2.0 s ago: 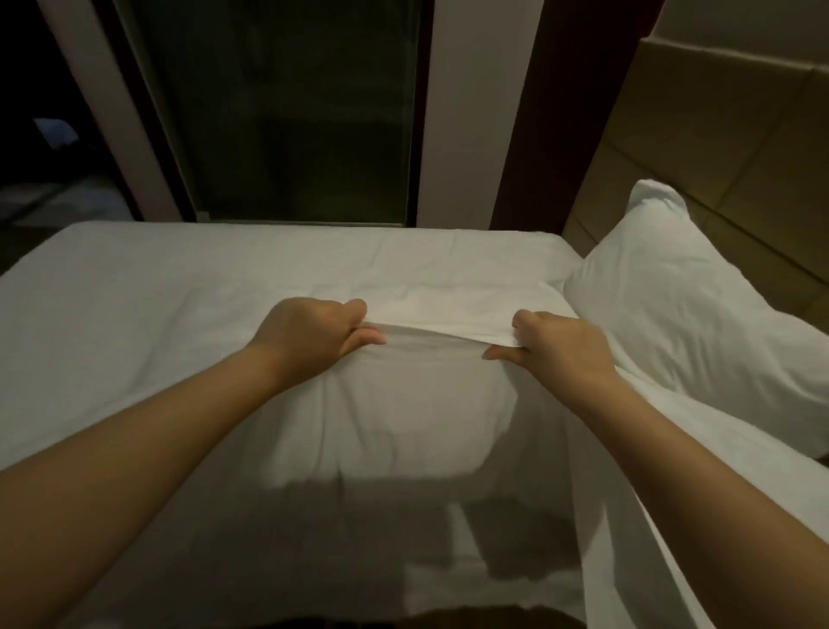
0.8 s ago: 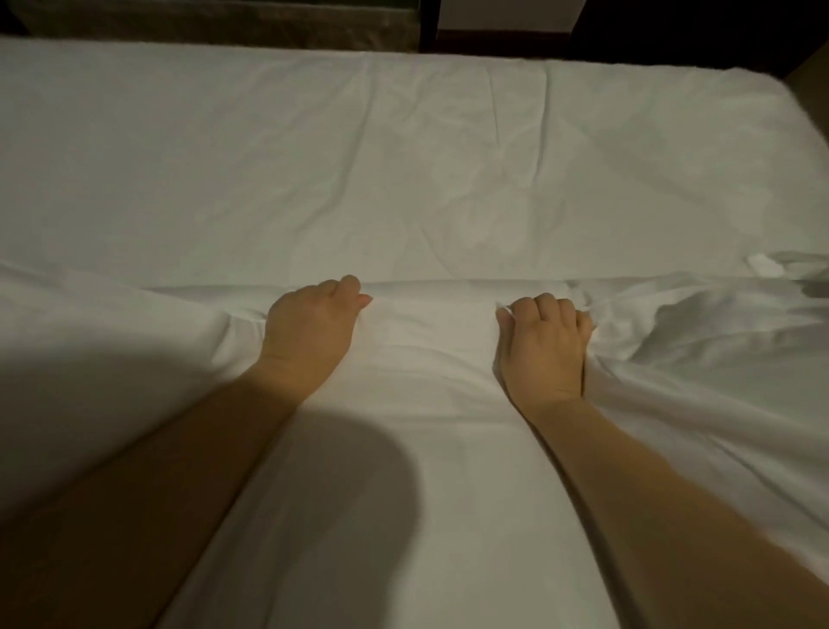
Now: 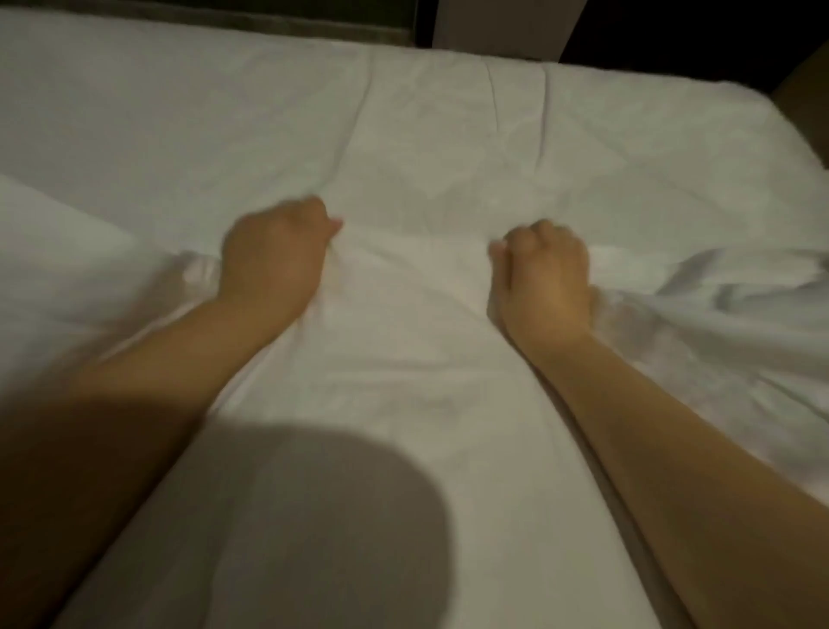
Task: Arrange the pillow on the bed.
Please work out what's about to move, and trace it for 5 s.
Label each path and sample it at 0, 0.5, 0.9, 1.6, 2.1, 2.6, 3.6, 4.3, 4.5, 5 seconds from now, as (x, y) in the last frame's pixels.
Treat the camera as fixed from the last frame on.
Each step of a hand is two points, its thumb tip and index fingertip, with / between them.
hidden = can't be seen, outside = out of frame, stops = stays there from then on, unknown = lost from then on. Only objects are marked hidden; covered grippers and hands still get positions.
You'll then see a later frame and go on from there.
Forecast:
white duvet: (414, 415) (423, 448) (432, 455) (418, 528) hidden hidden hidden outside outside hidden
left hand: (339, 215)/(304, 234) (370, 315)/(342, 320) (364, 328)/(331, 364) (331, 332)/(327, 311) unknown
right hand: (506, 233)/(515, 257) (510, 324)/(520, 354) (503, 346)/(497, 352) (503, 356)/(523, 307) outside unknown

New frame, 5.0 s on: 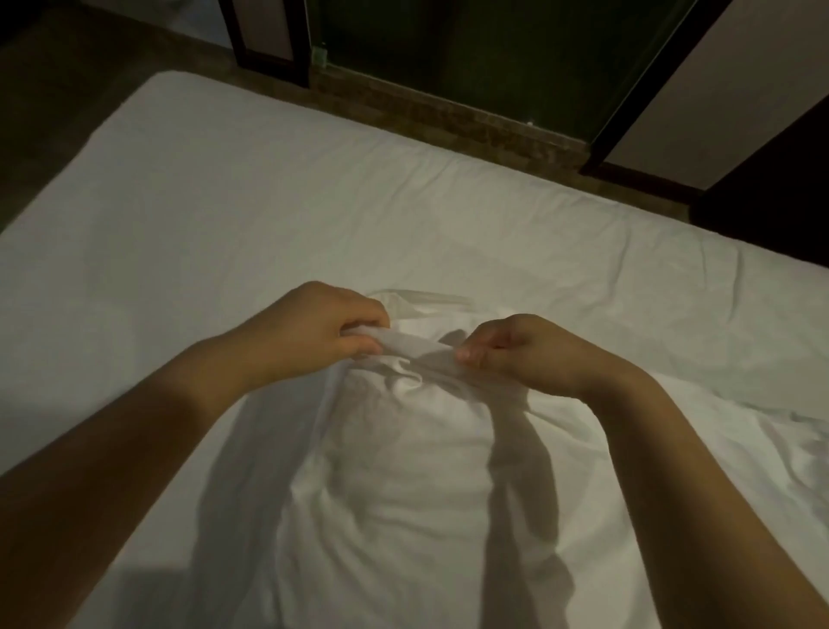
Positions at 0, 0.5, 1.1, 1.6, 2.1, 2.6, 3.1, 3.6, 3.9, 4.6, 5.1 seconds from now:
white duvet: (544, 506) (543, 491) (544, 471) (543, 466) (563, 497) (557, 476) (553, 464) (593, 514) (609, 506) (595, 504) (610, 511)
left hand: (382, 345)/(384, 337) (397, 336)/(391, 321) (420, 280)/(427, 281) (406, 263)/(397, 267) (337, 281)/(320, 276) (369, 433)/(370, 405) (313, 483)/(271, 440) (247, 616)/(275, 550) outside/(289, 615) (268, 625)/outside (249, 628)/outside
right hand: (447, 353)/(457, 372) (415, 297)/(427, 311) (439, 271)/(450, 304) (491, 253)/(476, 267) (391, 387)/(403, 343) (386, 390)/(401, 357) (385, 400)/(406, 364) (262, 582)/(283, 502) (295, 546)/(306, 487) (330, 506)/(344, 453) (318, 553)/(339, 492)

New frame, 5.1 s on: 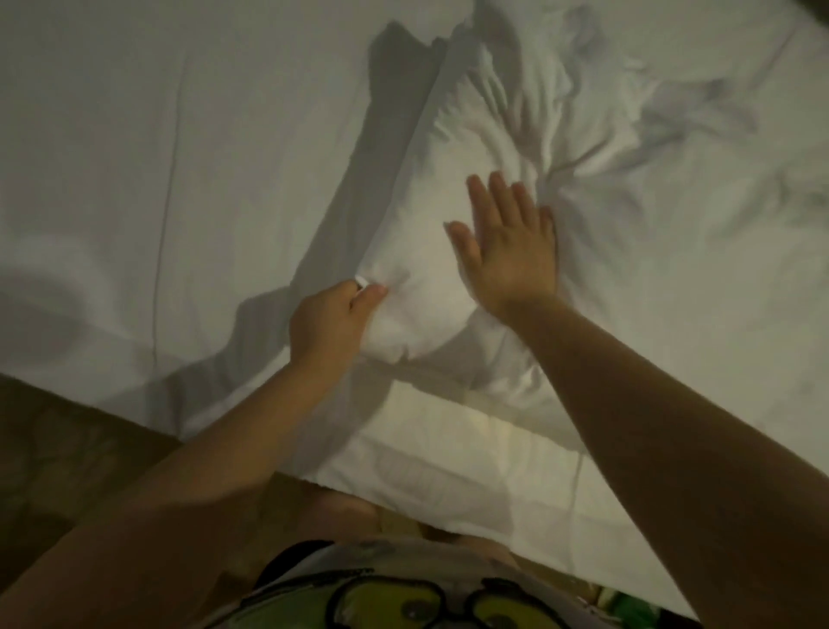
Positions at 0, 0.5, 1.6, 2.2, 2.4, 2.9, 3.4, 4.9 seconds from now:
white duvet: (700, 285) (782, 373) (782, 373) (780, 361) (780, 357) (802, 386) (740, 391) outside
left hand: (374, 279)/(358, 313) (652, 327)/(610, 277) outside outside outside outside outside outside
right hand: (455, 219)/(477, 174) (704, 308)/(747, 243) outside outside outside outside outside outside

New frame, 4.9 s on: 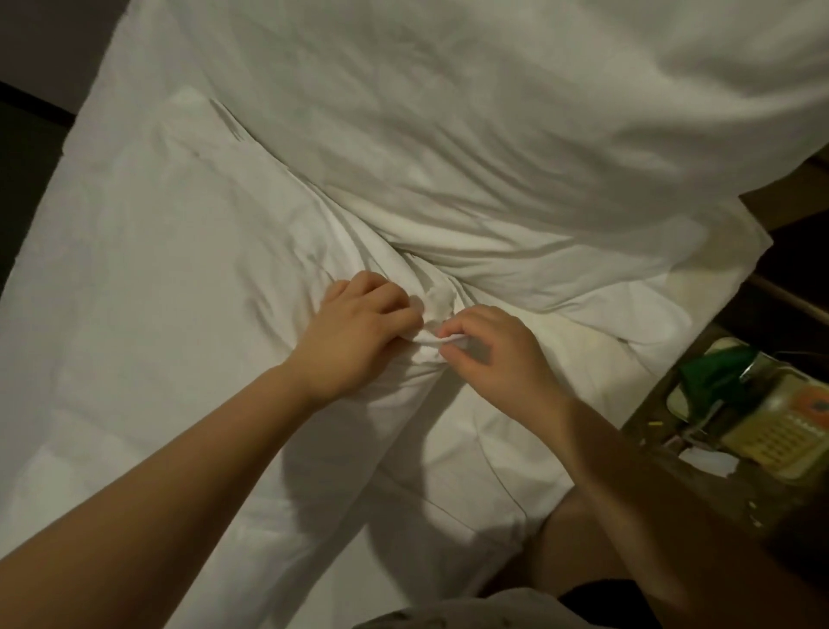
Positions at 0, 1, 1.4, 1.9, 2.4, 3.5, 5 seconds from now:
white duvet: (168, 389) (196, 384) (187, 392) (179, 387) (170, 395) (192, 450) (176, 476)
left hand: (411, 336)/(405, 332) (388, 362)/(383, 340) (378, 359)/(369, 353) (381, 346)/(358, 274) (356, 372)/(350, 349) (372, 370)/(375, 351) (330, 376)/(338, 338)
right hand: (437, 343)/(434, 335) (408, 296)/(396, 326) (379, 251)/(382, 311) (366, 261)/(346, 316) (352, 274)/(334, 304) (408, 332)/(388, 328) (375, 304)/(386, 332)

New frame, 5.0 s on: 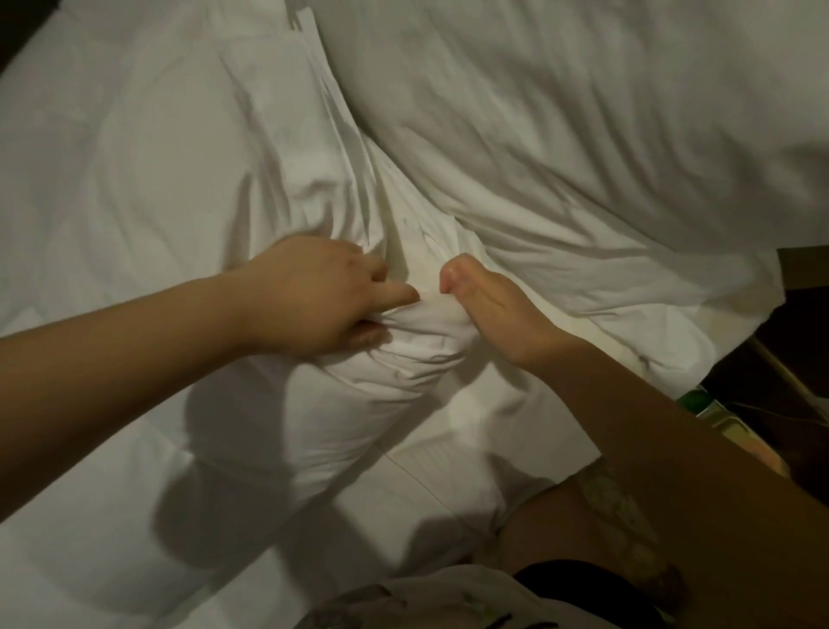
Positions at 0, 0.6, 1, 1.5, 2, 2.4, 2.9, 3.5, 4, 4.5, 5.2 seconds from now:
white duvet: (168, 402) (158, 352) (201, 300) (213, 322) outside outside (84, 469) (157, 332) (141, 383) (164, 399) (3, 567)
left hand: (392, 328)/(400, 291) (392, 242)/(379, 185) (387, 223)/(377, 178) (409, 223)/(399, 180) (208, 365)/(194, 302) (137, 475)/(91, 438) (3, 421)/outside (137, 313)/(122, 295) (99, 362)/(100, 346) (185, 423)/(158, 401) outside
right hand: (447, 265)/(446, 297) (429, 295)/(451, 287) (477, 307)/(494, 324) (496, 297)/(505, 326) (207, 378)/(209, 309) (218, 354)/(232, 282) (22, 389)/(10, 330) (151, 303)/(148, 270) (114, 342)/(112, 304) (167, 405)/(167, 373) outside

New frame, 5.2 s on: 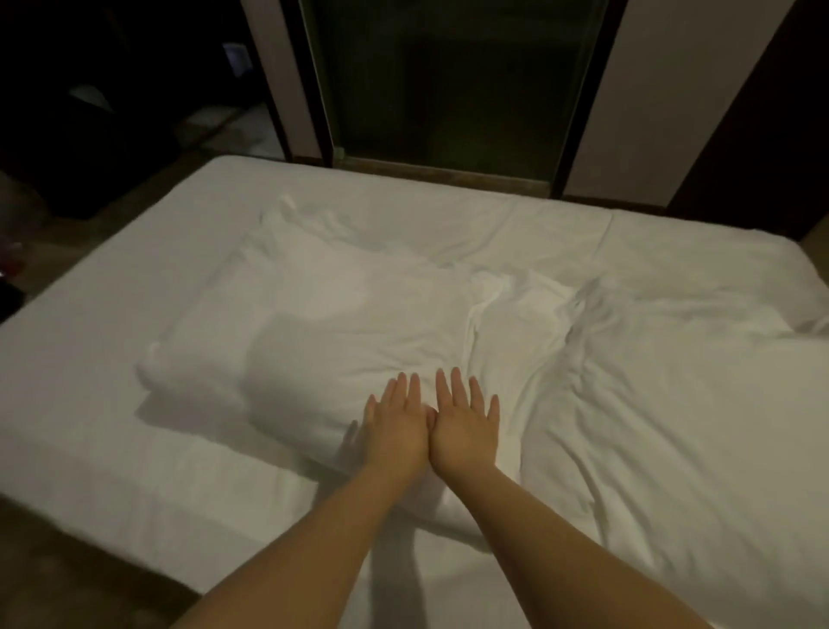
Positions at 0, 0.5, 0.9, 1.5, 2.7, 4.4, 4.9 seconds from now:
white duvet: (505, 402) (441, 375) (372, 330) (359, 324) (90, 321) (504, 332) (508, 350)
left hand: (423, 406)/(414, 364) (362, 319)/(355, 278) (242, 283)/(228, 257) (273, 301)/(252, 298) (43, 181)/(21, 148) (685, 278)/(678, 271) unknown
right hand: (432, 401)/(443, 362) (361, 316)/(377, 287) (239, 281)/(268, 262) (253, 307)/(277, 280) outside/(62, 141) (702, 223)/(644, 253) (619, 259)/(631, 251)

